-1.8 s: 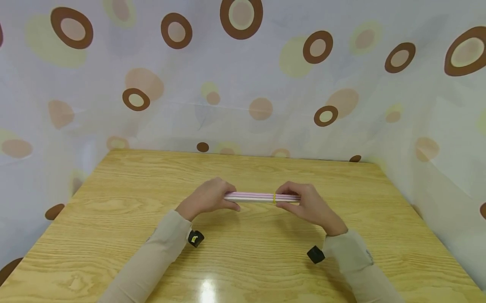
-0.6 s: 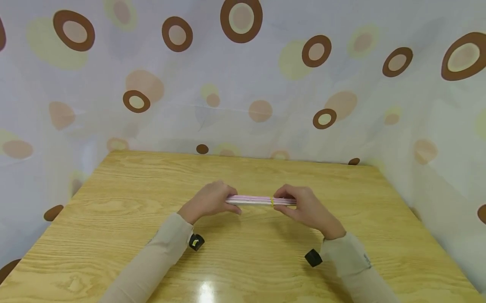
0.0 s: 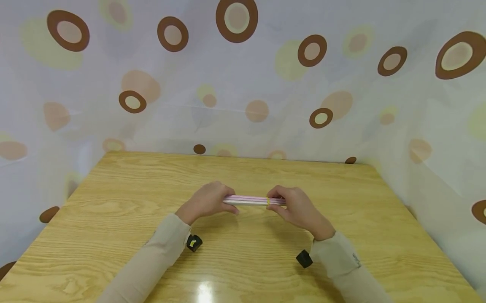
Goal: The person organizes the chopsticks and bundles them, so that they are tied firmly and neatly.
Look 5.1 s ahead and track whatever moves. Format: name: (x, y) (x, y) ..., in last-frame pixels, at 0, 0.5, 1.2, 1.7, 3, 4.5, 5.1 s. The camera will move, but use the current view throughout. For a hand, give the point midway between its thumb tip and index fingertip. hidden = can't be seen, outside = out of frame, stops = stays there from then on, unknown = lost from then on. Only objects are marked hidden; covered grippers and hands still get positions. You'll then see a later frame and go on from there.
yellow rubber band: (269, 202) (266, 206) (262, 202) (262, 203) (258, 203) (247, 197) (251, 192)
left hand: (241, 208) (246, 211) (241, 208) (243, 209) (244, 209) (240, 204) (231, 191)
right hand: (272, 202) (264, 208) (273, 204) (267, 205) (263, 204) (277, 203) (280, 196)

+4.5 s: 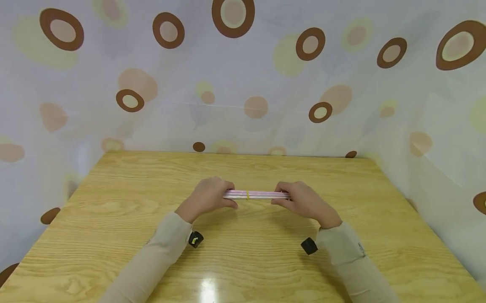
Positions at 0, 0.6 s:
left hand: (240, 201) (231, 188)

